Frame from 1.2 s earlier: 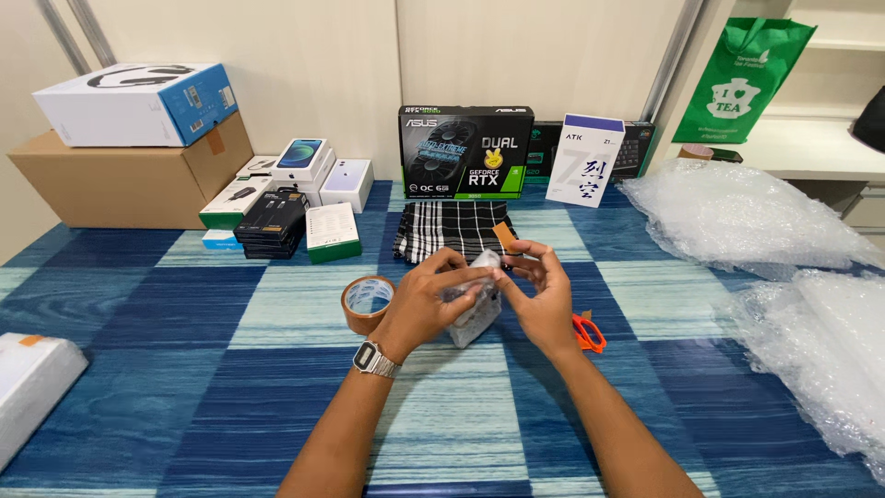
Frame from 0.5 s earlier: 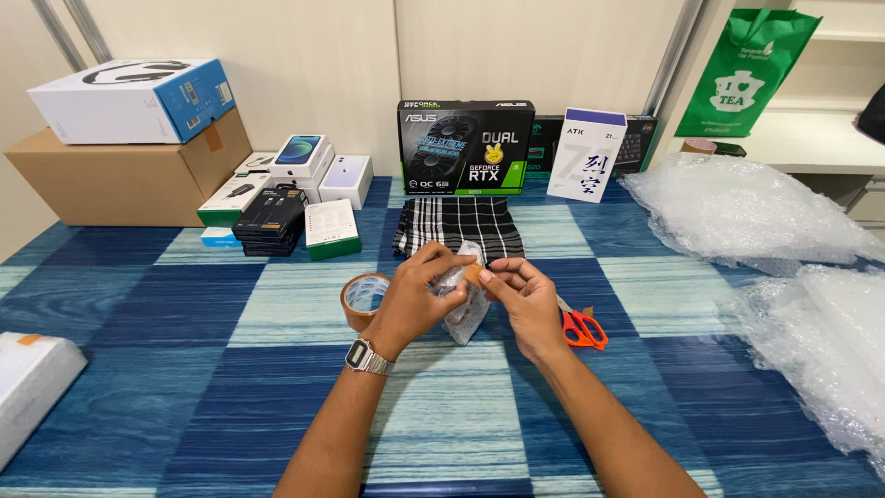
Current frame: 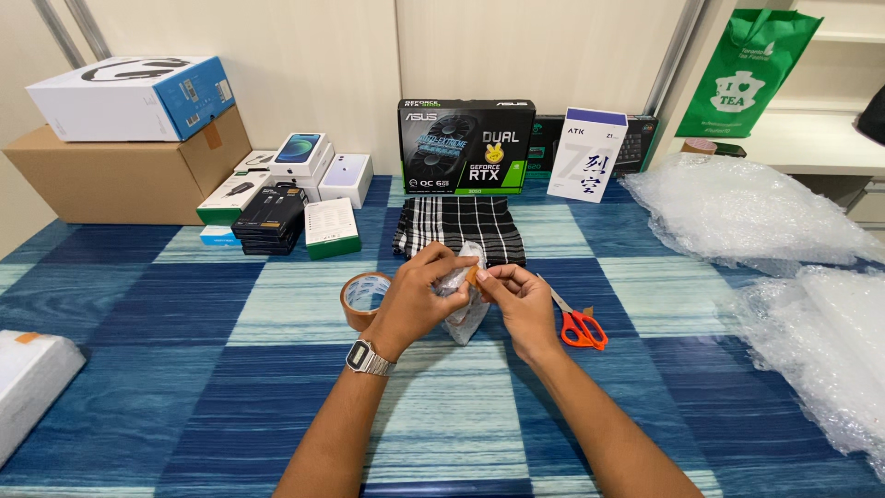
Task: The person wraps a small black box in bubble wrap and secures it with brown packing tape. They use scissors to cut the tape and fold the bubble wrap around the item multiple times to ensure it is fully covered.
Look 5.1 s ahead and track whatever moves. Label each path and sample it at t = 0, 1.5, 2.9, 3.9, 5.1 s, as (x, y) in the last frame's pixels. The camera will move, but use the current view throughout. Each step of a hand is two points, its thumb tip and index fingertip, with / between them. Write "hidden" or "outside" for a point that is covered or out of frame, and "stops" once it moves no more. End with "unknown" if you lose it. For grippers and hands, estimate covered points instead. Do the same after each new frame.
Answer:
small black box in bubble wrap: (463, 295) (465, 294) (478, 293) (490, 242) (465, 232)
strip of brown packing tape: (472, 275) hidden (479, 263) (492, 282) (464, 268)
left hand: (465, 284)/(477, 259) (471, 274)/(469, 266) (473, 279)/(462, 221) (464, 264)/(451, 233) (447, 262)/(429, 226)
right hand: (475, 272)/(481, 272) (469, 284)/(467, 280) (473, 281)/(486, 266) (522, 265)/(518, 245) (473, 321)/(480, 296)

